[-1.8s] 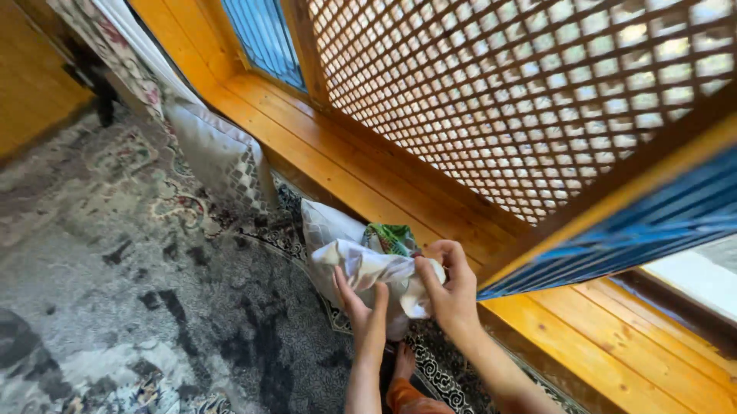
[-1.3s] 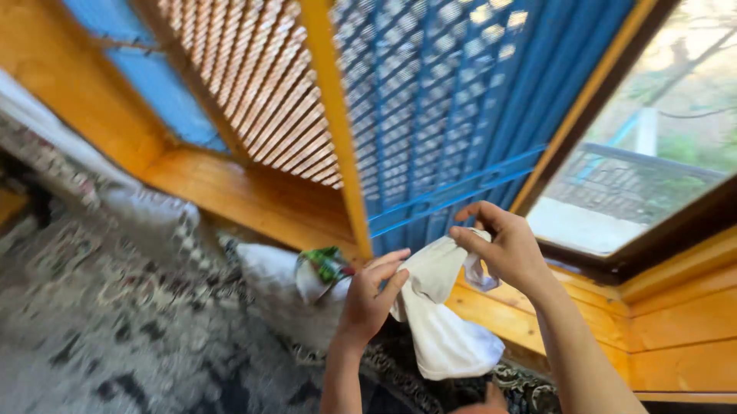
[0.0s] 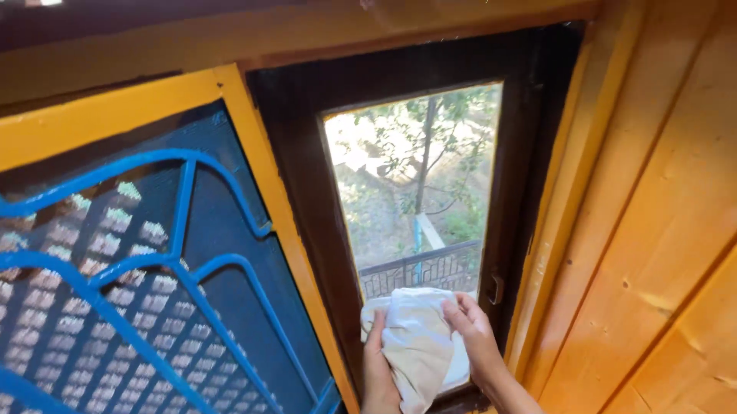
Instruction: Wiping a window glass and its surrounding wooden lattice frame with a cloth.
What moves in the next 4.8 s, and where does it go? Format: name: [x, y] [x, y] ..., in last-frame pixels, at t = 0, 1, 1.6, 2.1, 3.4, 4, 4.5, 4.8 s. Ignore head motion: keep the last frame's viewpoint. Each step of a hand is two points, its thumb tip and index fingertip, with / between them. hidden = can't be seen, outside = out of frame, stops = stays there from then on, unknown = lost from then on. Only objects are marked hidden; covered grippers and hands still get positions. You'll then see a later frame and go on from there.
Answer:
white cloth: [417, 343] [484, 237] [470, 119] [450, 126] [387, 138] [347, 150] [386, 260] [408, 203]
left hand: [380, 310]/[412, 304] [457, 239]/[480, 220] [409, 247]/[426, 236] [388, 252]/[401, 244] [374, 265]/[373, 255] [366, 267]/[356, 262] [358, 297]/[350, 294] [387, 292]/[381, 290]
right hand: [443, 302]/[436, 304] [493, 270]/[489, 231] [443, 153]/[456, 116] [444, 157]/[440, 124] [392, 171]/[380, 151] [361, 167]/[341, 150] [401, 279]/[383, 272] [403, 225]/[394, 214]

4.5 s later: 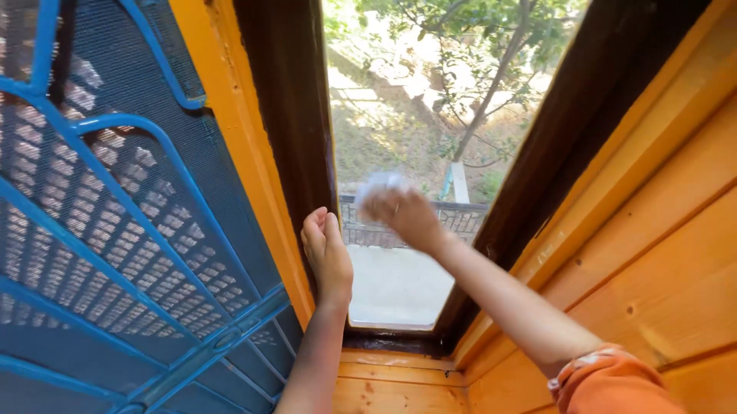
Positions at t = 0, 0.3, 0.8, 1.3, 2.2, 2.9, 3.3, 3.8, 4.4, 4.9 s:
white cloth: [380, 191] [419, 132] [512, 89] [460, 194] [390, 125] [369, 213] [443, 134] [441, 254] [411, 288] [388, 293]
left hand: [330, 217]/[327, 212] [368, 223]/[364, 220] [389, 233]/[385, 229] [393, 237]/[391, 237] [359, 233]/[361, 235] [340, 257]/[344, 257] [350, 254]/[355, 259] [378, 296]/[380, 298] [373, 311]/[376, 312] [358, 315]/[363, 316]
right hand: [389, 215]/[372, 202] [404, 156]/[397, 138] [490, 126]/[494, 91] [456, 216]/[455, 192] [395, 145]/[374, 118] [354, 237]/[362, 236] [440, 155]/[433, 123] [441, 274]/[429, 256] [408, 301]/[402, 289] [382, 301]/[378, 293]

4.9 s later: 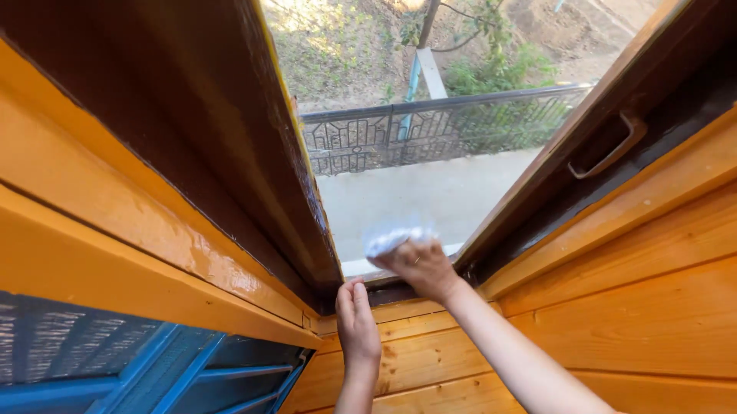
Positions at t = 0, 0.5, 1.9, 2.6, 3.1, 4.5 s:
white cloth: [397, 240] [376, 175] [437, 186] [399, 286] [467, 147] [435, 231]
left hand: [357, 287]/[364, 282] [338, 292]/[349, 284] [351, 298]/[392, 271] [358, 309]/[385, 302] [377, 295]/[410, 291] [354, 318]/[387, 315]
right hand: [390, 254]/[383, 245] [344, 205]/[342, 189] [460, 222]/[467, 190] [407, 305]/[399, 298] [453, 166]/[486, 128] [426, 248]/[419, 239]

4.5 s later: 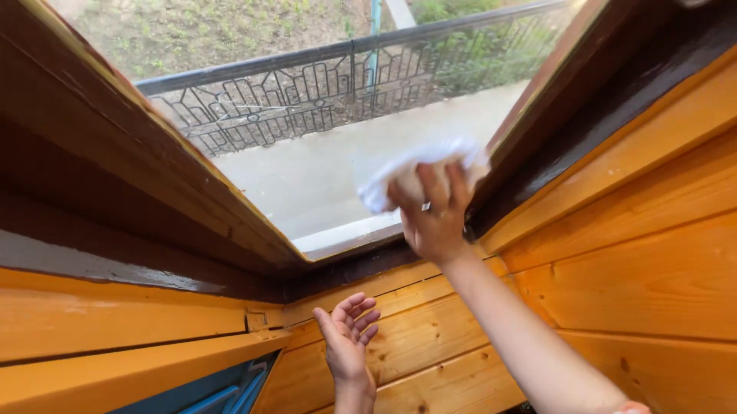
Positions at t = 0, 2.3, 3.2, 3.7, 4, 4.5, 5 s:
white cloth: [415, 175] hidden hidden hidden [363, 116] [380, 248] hidden
left hand: [317, 308]/[363, 296] [219, 288]/[299, 247] unknown

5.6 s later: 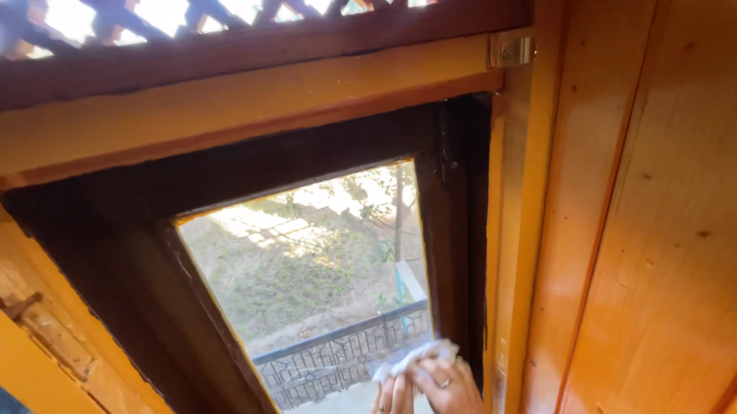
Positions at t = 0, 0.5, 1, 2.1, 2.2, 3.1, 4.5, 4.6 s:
white cloth: [412, 359] [368, 195] [311, 255] [364, 216] [309, 223] outside outside outside
left hand: [407, 376]/[404, 357] [362, 246]/[349, 208] [295, 299]/[292, 272] [257, 369]/[296, 340] [248, 374]/[284, 346] outside outside outside
right hand: [421, 386]/[414, 362] [373, 235]/[361, 205] [328, 290]/[307, 270] [337, 213]/[344, 187] [285, 237]/[284, 204] outside outside outside

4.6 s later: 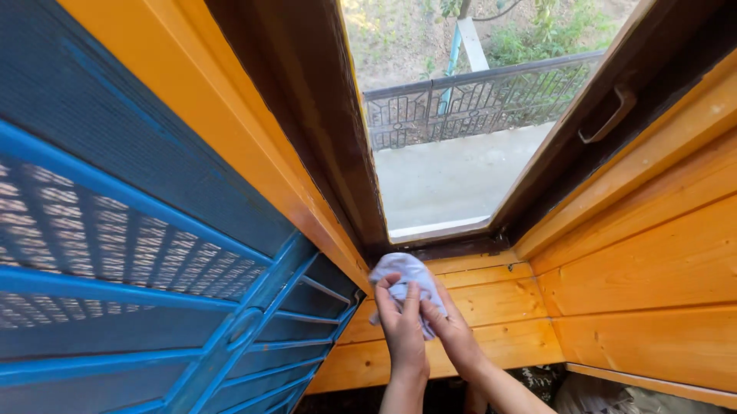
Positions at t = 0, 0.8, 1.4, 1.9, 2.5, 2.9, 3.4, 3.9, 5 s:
white cloth: [405, 283] [342, 173] [368, 253] [356, 247] outside hidden hidden hidden outside
left hand: [410, 285]/[399, 275] [340, 275]/[344, 248] [347, 344]/[364, 333] [377, 288]/[389, 279] [245, 183]/[271, 118] [158, 92]/[221, 27] outside outside outside
right hand: [425, 302]/[422, 275] [348, 213]/[361, 167] [364, 268]/[367, 255] [355, 259]/[358, 251] [214, 49]/outside unknown

